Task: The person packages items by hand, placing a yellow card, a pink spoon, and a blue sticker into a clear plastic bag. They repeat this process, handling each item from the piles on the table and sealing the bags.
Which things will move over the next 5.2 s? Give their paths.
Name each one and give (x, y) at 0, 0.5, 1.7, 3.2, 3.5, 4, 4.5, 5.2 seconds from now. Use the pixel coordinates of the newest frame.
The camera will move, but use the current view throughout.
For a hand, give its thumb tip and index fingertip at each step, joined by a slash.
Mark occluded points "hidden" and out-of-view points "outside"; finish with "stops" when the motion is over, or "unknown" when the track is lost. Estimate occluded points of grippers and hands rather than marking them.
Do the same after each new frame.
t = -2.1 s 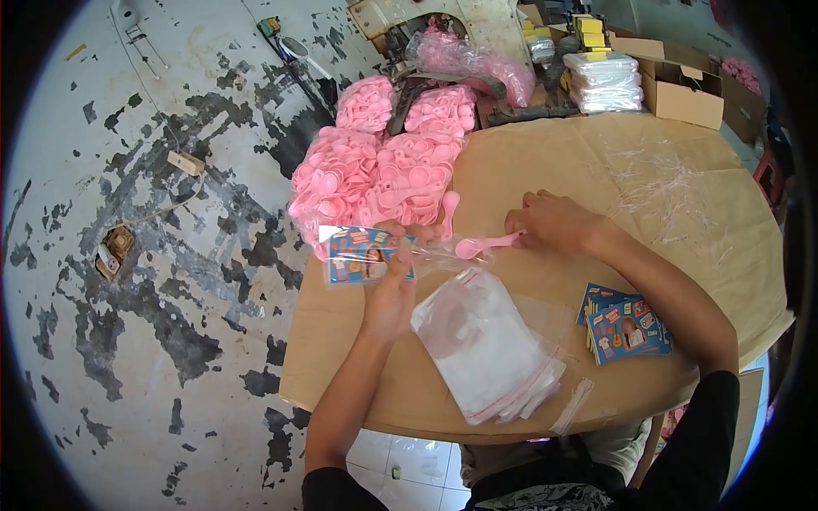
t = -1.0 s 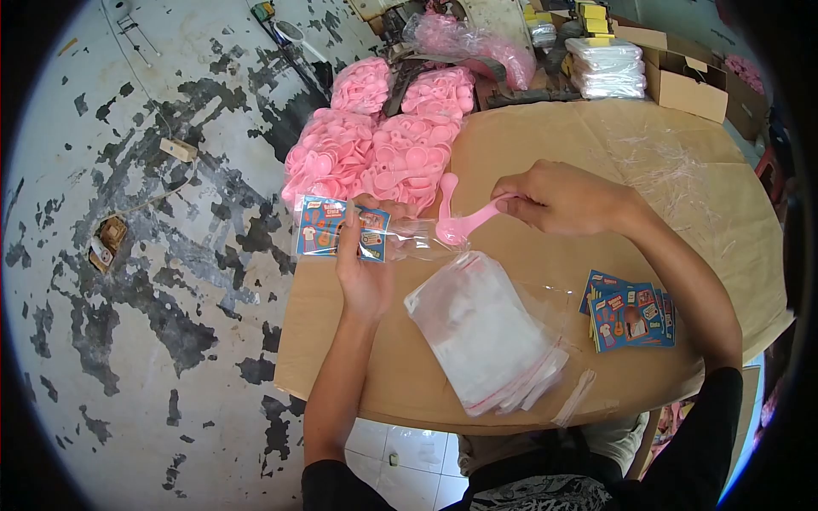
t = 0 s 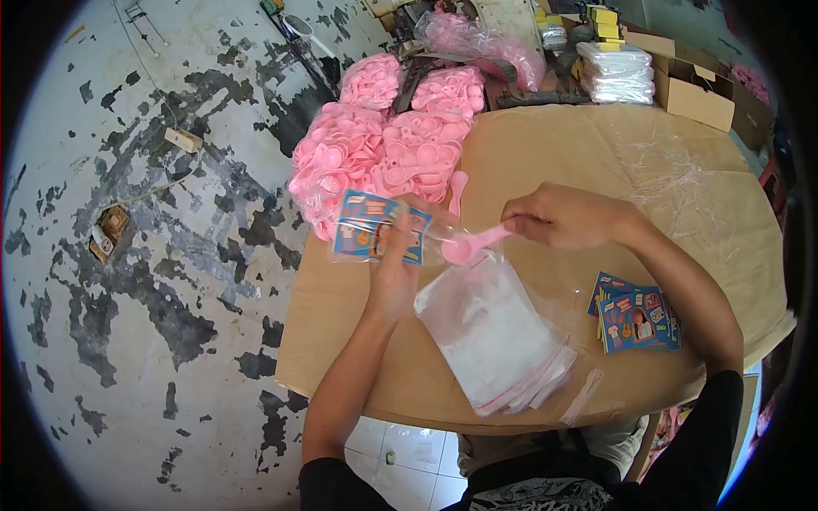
pink plastic spoon: (478, 240) (469, 207) (448, 245) (515, 201) (528, 262) (470, 248) (487, 253) (549, 214)
blue sticker card with yellow back: (381, 229) (368, 223) (402, 234) (503, 202) (519, 267) (488, 266) (515, 292) (556, 270)
clear plastic bag: (406, 235) (402, 218) (427, 241) (513, 187) (519, 252) (479, 236) (508, 257) (566, 221)
left hand: (394, 213)/(423, 205) (361, 205)/(393, 181) (427, 227)/(453, 211) (488, 251)/(443, 195) (517, 291)/(458, 200) (510, 287)/(499, 232) (501, 257)/(504, 218) (548, 144)/(559, 134)
right hand: (517, 225)/(518, 230) (517, 195)/(515, 204) (474, 281)/(457, 241) (526, 172)/(527, 160) (514, 201)/(515, 189) (512, 152)/(500, 129) (529, 188)/(521, 177) (582, 135)/(577, 107)

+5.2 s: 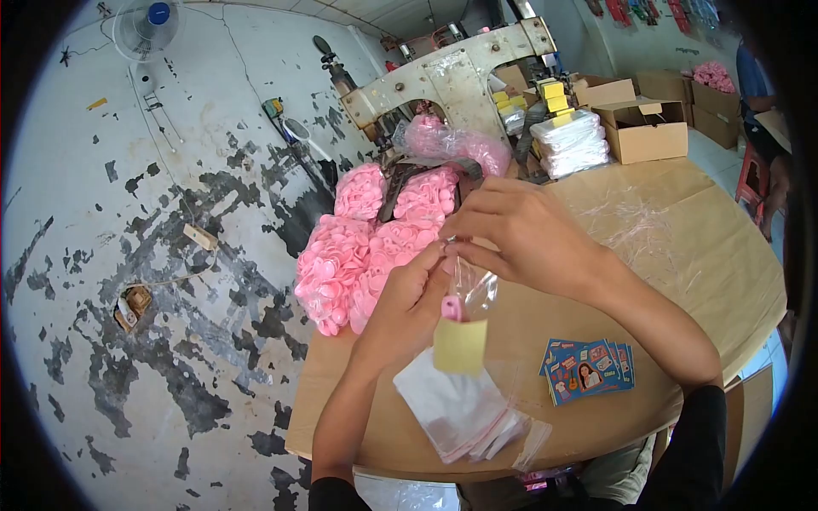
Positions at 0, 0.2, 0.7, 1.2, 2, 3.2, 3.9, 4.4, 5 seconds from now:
pink plastic spoon: (451, 310) (450, 317) (448, 330) (445, 322) (440, 310) (441, 307) (429, 293) stops
blue sticker card with yellow back: (460, 346) (441, 359) (472, 365) (447, 366) (464, 341) (461, 335) (452, 327) (457, 330) (453, 341)
clear plastic bag: (465, 313) (454, 329) (465, 340) (450, 340) (457, 322) (457, 322) (451, 320) (456, 323) (453, 332)
left hand: (449, 262)/(464, 249) (451, 274)/(466, 270) (441, 292)/(457, 278) (444, 309)/(452, 288) (429, 292)/(446, 285) (426, 297)/(439, 280) (420, 293)/(430, 281) (422, 299)/(437, 287) (414, 304)/(430, 306)
right hand: (466, 254)/(460, 235) (472, 263)/(476, 246) (501, 206)/(510, 201) (523, 200)/(508, 188) (449, 282)/(447, 284) (449, 302)/(440, 299) (456, 283)/(441, 283) (476, 284)/(447, 290) (474, 285)/(458, 297)

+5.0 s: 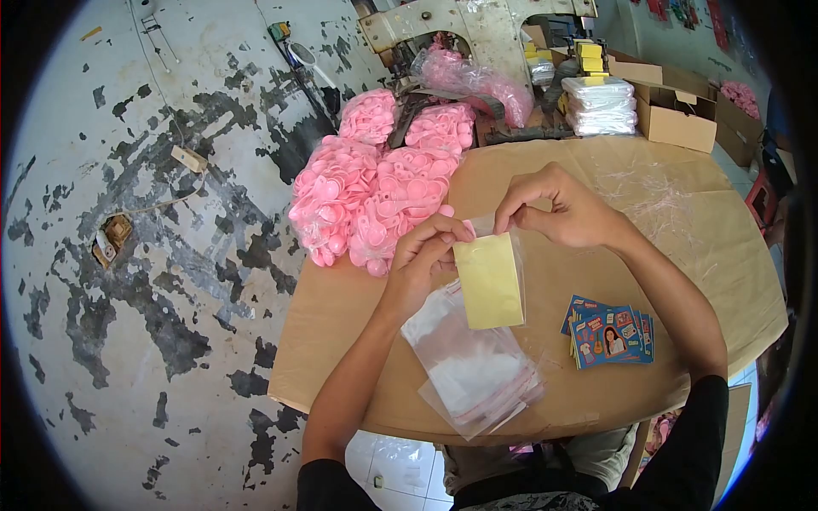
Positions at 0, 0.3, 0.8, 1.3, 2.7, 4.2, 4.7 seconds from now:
pink plastic spoon: (468, 227) (463, 227) (469, 230) (472, 230) (486, 203) hidden hidden
blue sticker card with yellow back: (488, 281) (481, 282) (488, 280) (489, 279) (518, 245) hidden hidden
clear plastic bag: (489, 271) (483, 272) (488, 271) (490, 272) (513, 232) hidden hidden
left hand: (445, 232)/(464, 237) (439, 231)/(455, 239) (454, 228)/(460, 239) (476, 261)/(473, 235) (486, 262)/(484, 221) (430, 256)/(428, 248) (439, 256)/(438, 252)
right hand: (521, 219)/(502, 229) (519, 221)/(501, 232) (522, 223)/(503, 233) (525, 226)/(506, 235) (545, 226)/(550, 221) (586, 190)/(557, 173) (490, 321)/(502, 310)

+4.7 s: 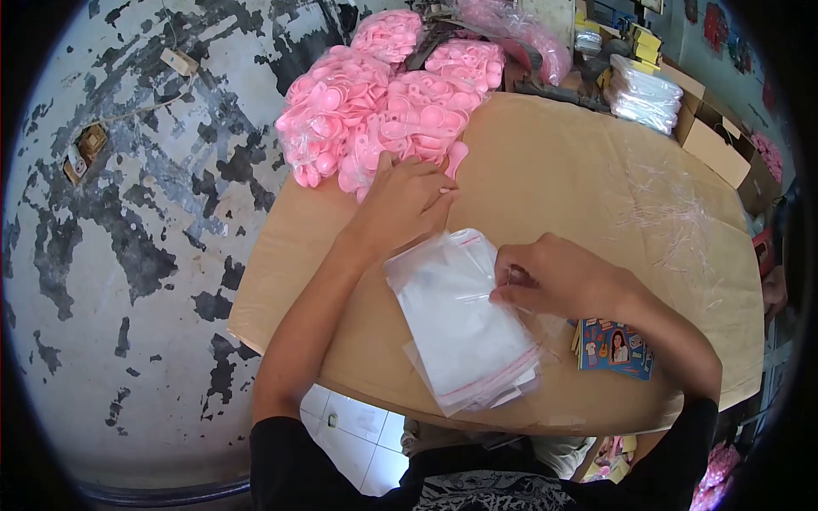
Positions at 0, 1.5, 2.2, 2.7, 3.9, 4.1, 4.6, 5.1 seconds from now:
pink plastic spoon: (454, 161) (454, 161) (454, 161) (454, 161) (471, 179) (490, 168) (513, 145) (520, 163)
blue sticker card with yellow back: (612, 344) (609, 279) (573, 261) (556, 268) (336, 138) (335, 138) (382, 154) (381, 153)
clear plastic bag: (458, 319) (490, 216) (467, 208) (490, 228) (372, 146) (362, 140) (403, 161) (399, 159)
left hand: (451, 200)/(448, 194) (514, 222)/(501, 188) (530, 224)/(520, 207) (564, 276)/(568, 255) (390, 129)/(383, 106) (385, 123)/(381, 102) (396, 135)/(409, 114) (395, 134)/(404, 107)
right hand: (500, 295)/(514, 283) (614, 278)/(617, 273) (588, 279)/(569, 275) (575, 288)/(565, 286) (480, 190)/(482, 182) (518, 169)/(512, 161) (555, 159)/(549, 153) (557, 165)/(551, 160)

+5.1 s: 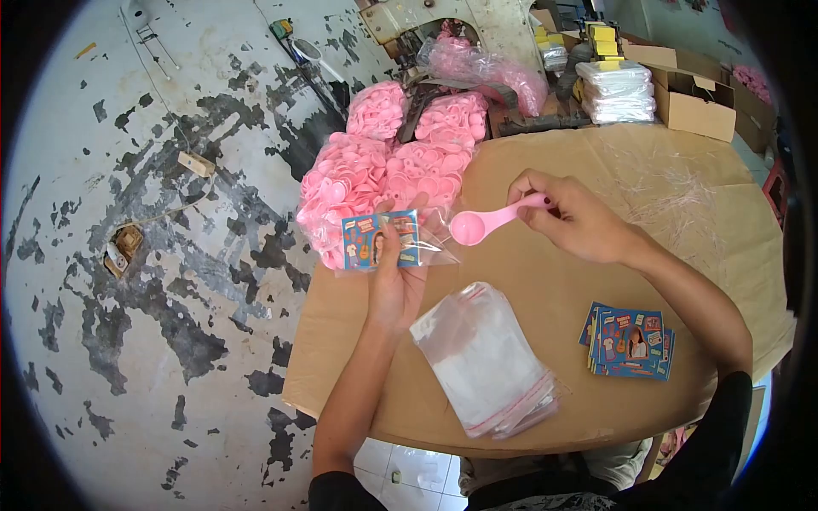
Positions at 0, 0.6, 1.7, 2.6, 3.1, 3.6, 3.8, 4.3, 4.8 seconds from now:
pink plastic spoon: (496, 218) (473, 256) (494, 263) (550, 240) (513, 287) (525, 287) stops
blue sticker card with yellow back: (381, 240) (382, 260) (421, 258) (549, 242) (540, 327) (541, 332) (546, 327) (542, 332) (542, 333)
clear plastic bag: (399, 239) (408, 259) (445, 260) (562, 209) (520, 283) (526, 298) (528, 298) (532, 314) (531, 309)
left hand: (386, 224)/(391, 197) (457, 250)/(446, 220) (449, 253)/(440, 228) (421, 232)/(415, 210) (541, 323)/(542, 293) (505, 288)/(519, 261) (504, 282)/(518, 256) (491, 275)/(509, 256) (493, 271)/(511, 256)
right hand: (525, 212)/(519, 210) (492, 269)/(492, 249) (494, 274)/(504, 252) (552, 159)/(560, 165) (516, 237)/(505, 194) (523, 255)/(505, 225) (518, 258)/(505, 231) (521, 284)/(502, 269) (518, 271)/(507, 260)

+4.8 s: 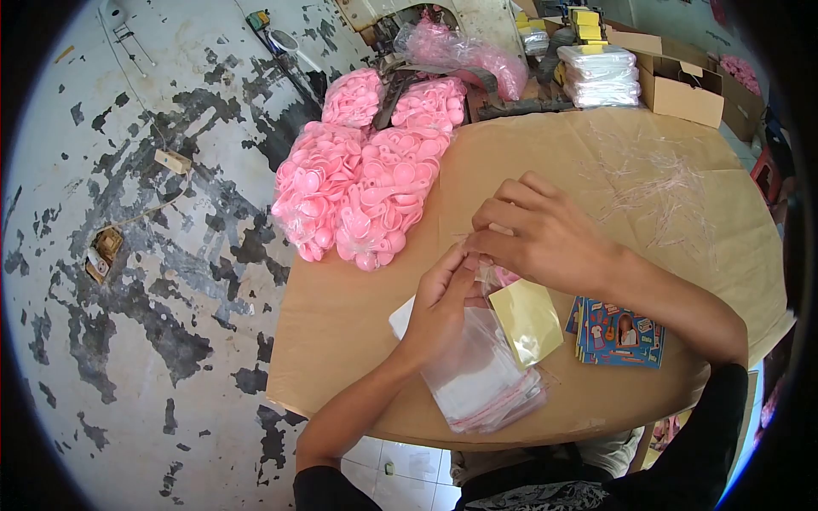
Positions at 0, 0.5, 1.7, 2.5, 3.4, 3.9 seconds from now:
pink plastic spoon: (506, 276) (509, 279) (518, 300) (525, 310) (483, 266) (476, 265)
blue sticker card with yellow back: (527, 322) (528, 325) (539, 346) (541, 359) (500, 313) (491, 312)
clear plastic bag: (514, 298) (515, 300) (528, 323) (533, 335) (488, 275) (481, 273)
left hand: (472, 258)/(491, 242) (477, 264)/(492, 242) (488, 296)/(495, 286) (496, 301)/(506, 289) (450, 246)/(465, 219) (447, 243)/(456, 217)
right hand: (499, 258)/(486, 246) (499, 256)/(488, 239) (513, 267)/(516, 255) (524, 273)/(527, 261) (575, 177)/(560, 171) (519, 216)/(506, 199)

